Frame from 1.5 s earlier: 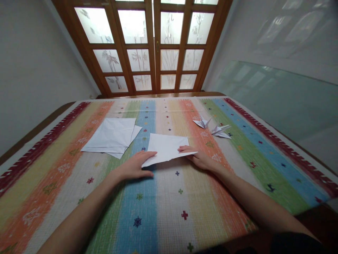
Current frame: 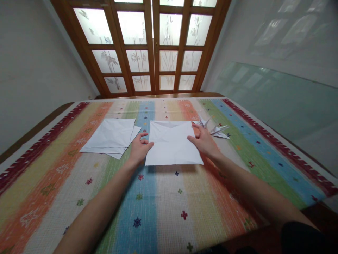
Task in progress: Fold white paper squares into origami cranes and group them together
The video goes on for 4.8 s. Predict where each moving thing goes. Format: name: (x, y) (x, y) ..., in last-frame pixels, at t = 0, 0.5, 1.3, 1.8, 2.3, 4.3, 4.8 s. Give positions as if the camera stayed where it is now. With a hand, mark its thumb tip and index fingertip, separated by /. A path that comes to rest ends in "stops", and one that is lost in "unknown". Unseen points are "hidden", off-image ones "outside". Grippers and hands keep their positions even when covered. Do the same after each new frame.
white paper square folded into origami: (173, 143) (164, 151) (167, 149) (169, 145) (157, 147) hidden (167, 148)
left hand: (154, 143)/(149, 135) (156, 150)/(158, 142) (174, 172)/(167, 149) (169, 170)/(174, 160) (165, 160)/(164, 159) unknown
right hand: (188, 136)/(190, 126) (180, 150)/(174, 138) (170, 149)/(169, 138) (179, 138)/(177, 130) (171, 162)/(171, 156) (176, 153)/(178, 139) (178, 156)/(173, 156)

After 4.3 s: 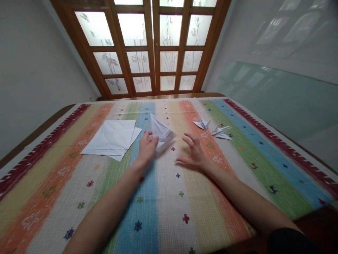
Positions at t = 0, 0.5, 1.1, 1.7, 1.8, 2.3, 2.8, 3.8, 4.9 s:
white paper square folded into origami: hidden (167, 149) (168, 148) (168, 147) (168, 145) (172, 146) (164, 144) (171, 145) (176, 146)
right hand: (177, 155)/(179, 140) (179, 158)/(174, 158) (176, 148)/(180, 150) (187, 147)/(190, 146) (188, 143)/(188, 141) (175, 147)/(175, 147) (166, 150)/(168, 141) (169, 150)/(171, 143) (179, 145)/(181, 138)

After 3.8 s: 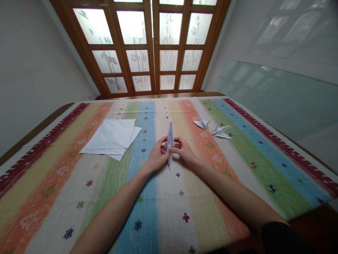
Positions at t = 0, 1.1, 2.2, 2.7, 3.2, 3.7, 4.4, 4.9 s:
white paper square folded into origami: (171, 145) (176, 145) (170, 155) (170, 157) (172, 148) (174, 147) stops
left hand: (170, 153)/(169, 137) (165, 152)/(171, 140) (168, 166)/(168, 150) (170, 164)/(170, 146) (165, 167)/(165, 149) (171, 153)/(169, 155) (171, 148)/(166, 149) (172, 156)/(171, 157)
right hand: (169, 149)/(171, 142) (179, 144)/(181, 137) (177, 180)/(173, 158) (171, 178)/(175, 165) (181, 158)/(177, 158) (181, 155)/(181, 155) (179, 149)/(183, 152) (188, 143)/(184, 139)

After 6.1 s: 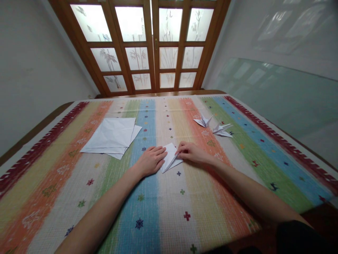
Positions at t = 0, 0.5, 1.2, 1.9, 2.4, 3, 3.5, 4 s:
white paper square folded into origami: (170, 157) (170, 156) (170, 156) (170, 155) (165, 148) (169, 153) stops
left hand: (164, 161)/(168, 155) (167, 165)/(168, 154) (167, 165)/(168, 152) (170, 168)/(166, 156) (165, 155)/(149, 134) (162, 155)/(166, 154) (168, 164)/(166, 161) (164, 158)/(159, 159)
right hand: (177, 156)/(176, 158) (171, 153)/(175, 154) (174, 159)/(170, 158) (173, 154)/(170, 139) (171, 151)/(171, 147) (179, 149)/(174, 151) (174, 171)/(174, 165) (172, 159)/(176, 163)

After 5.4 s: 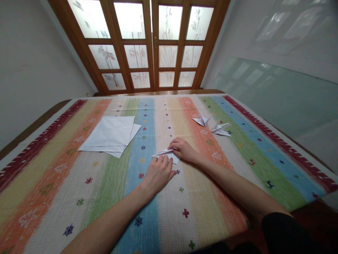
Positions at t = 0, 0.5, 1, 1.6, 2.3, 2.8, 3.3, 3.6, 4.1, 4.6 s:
white paper square folded into origami: (167, 155) (170, 149) (165, 147) (165, 148) (165, 150) (169, 149) (168, 151) (166, 149) (165, 146) (165, 144)
left hand: (176, 171)/(171, 161) (163, 155)/(164, 154) (159, 148)/(153, 140) (159, 152)/(161, 144) (153, 152)/(159, 147) (162, 156)/(161, 147) (160, 155)/(159, 157) (158, 153)/(157, 156) (164, 153)/(160, 156) (167, 158)/(165, 152)
right hand: (172, 149)/(168, 151) (179, 141)/(176, 136) (171, 152)/(170, 140) (171, 152)/(167, 140) (174, 163)/(175, 162) (179, 150)/(180, 152) (177, 146)/(175, 148) (179, 155)/(176, 152) (174, 154)/(173, 154) (166, 157)/(165, 156)

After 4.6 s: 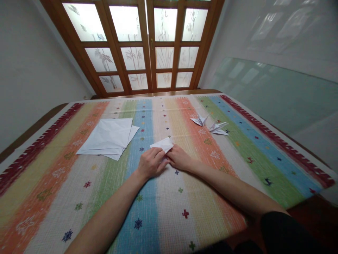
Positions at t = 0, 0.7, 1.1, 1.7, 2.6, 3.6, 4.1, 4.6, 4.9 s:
left hand: (166, 159)/(164, 153) (162, 155)/(156, 136) (158, 152)/(156, 138) (164, 151)/(156, 136) (168, 152)/(162, 135) (158, 147)/(160, 140) (163, 144)/(165, 133) (164, 164)/(168, 153) (163, 165)/(166, 149)
right hand: (165, 157)/(164, 157) (169, 157)/(160, 149) (169, 157)/(166, 155) (167, 153)/(168, 153) (168, 154)/(165, 151) (179, 146)/(172, 144) (176, 149)/(164, 153) (172, 150)/(169, 150) (172, 146)/(172, 150)

